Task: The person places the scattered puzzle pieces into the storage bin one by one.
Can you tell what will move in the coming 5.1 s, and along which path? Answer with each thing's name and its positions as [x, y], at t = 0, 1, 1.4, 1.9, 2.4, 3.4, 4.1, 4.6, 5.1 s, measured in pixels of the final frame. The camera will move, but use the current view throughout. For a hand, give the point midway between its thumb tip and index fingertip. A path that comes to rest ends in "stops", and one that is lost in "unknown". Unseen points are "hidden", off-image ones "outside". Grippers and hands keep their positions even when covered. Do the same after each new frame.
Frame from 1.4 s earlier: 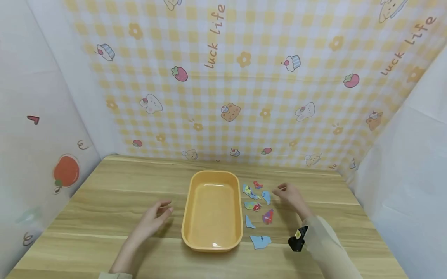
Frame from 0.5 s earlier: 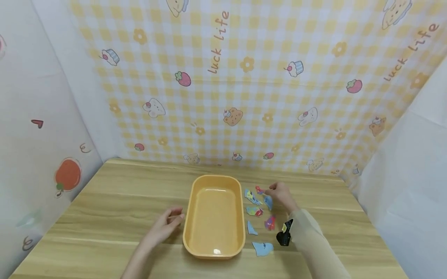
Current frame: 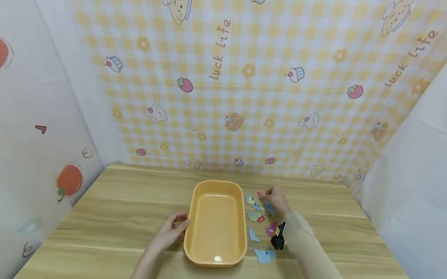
small red puzzle piece: [260, 195] [258, 193] [259, 194] [260, 191] [256, 189] [237, 182] [220, 186] [209, 197] [208, 200]
right hand: [262, 199] [258, 199] [257, 198] [258, 196] [253, 193] [235, 185] [218, 190] [210, 199] [207, 202]

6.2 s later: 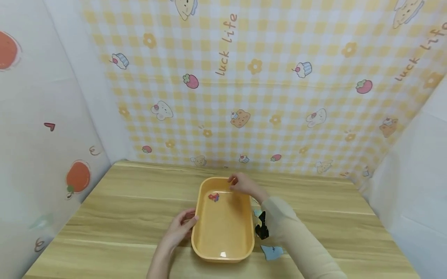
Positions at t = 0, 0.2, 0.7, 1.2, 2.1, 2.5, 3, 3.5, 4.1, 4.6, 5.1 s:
blue puzzle piece: [276, 204] [276, 204] [276, 204] [276, 204] [276, 203] [275, 202] [274, 201] [275, 196] [265, 189] [250, 187] [237, 191]
right hand: [226, 187] [232, 184] [246, 181] [259, 188] [274, 207] [274, 205] [274, 202] [272, 196] [262, 190] [246, 187] [233, 190]

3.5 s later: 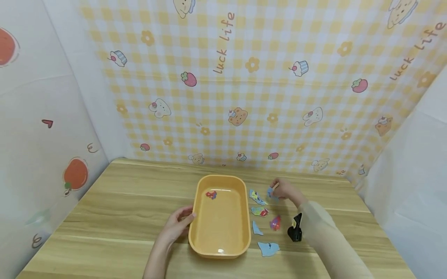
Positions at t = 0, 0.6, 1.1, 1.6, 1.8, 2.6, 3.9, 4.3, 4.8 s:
blue puzzle piece: [272, 193] [261, 187] [247, 184] [234, 188] [232, 189] [226, 195] stops
right hand: [269, 193] [259, 188] [243, 184] [230, 188] [228, 188] [223, 194] [221, 187] [230, 176] [247, 180]

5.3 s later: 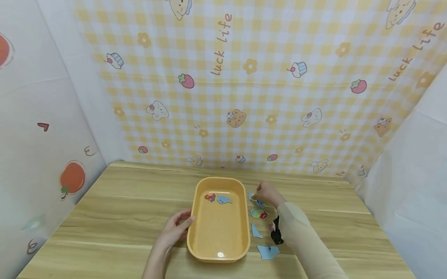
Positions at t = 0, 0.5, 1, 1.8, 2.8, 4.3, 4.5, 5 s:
long blue and yellow puzzle piece: [255, 199] [254, 198] [254, 197] [255, 192] [254, 181] [216, 195] [216, 198] [213, 206]
right hand: [253, 196] [253, 202] [251, 200] [253, 194] [249, 181] [214, 193] [214, 196] [210, 203]

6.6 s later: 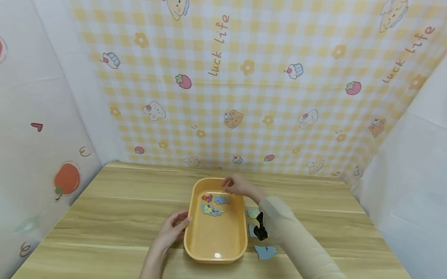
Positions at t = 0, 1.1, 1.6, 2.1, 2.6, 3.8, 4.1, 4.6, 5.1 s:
green and red puzzle piece: [253, 214] [253, 214] [253, 214] [255, 214] [254, 213] [258, 200] [253, 196] [242, 194] [232, 203]
right hand: [221, 190] [245, 193] [252, 208] [253, 215] [254, 217] [258, 203] [251, 198] [240, 195] [229, 202]

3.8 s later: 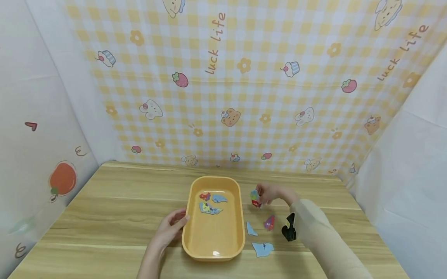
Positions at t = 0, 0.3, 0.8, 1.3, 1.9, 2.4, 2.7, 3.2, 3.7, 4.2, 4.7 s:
green and red puzzle piece: [256, 198] [250, 194] [239, 193] [229, 201] [224, 215] [226, 222] stops
right hand: [256, 201] [249, 196] [238, 193] [226, 200] [221, 211] [225, 216] [225, 214] [220, 209] [227, 198] [247, 198] [263, 215]

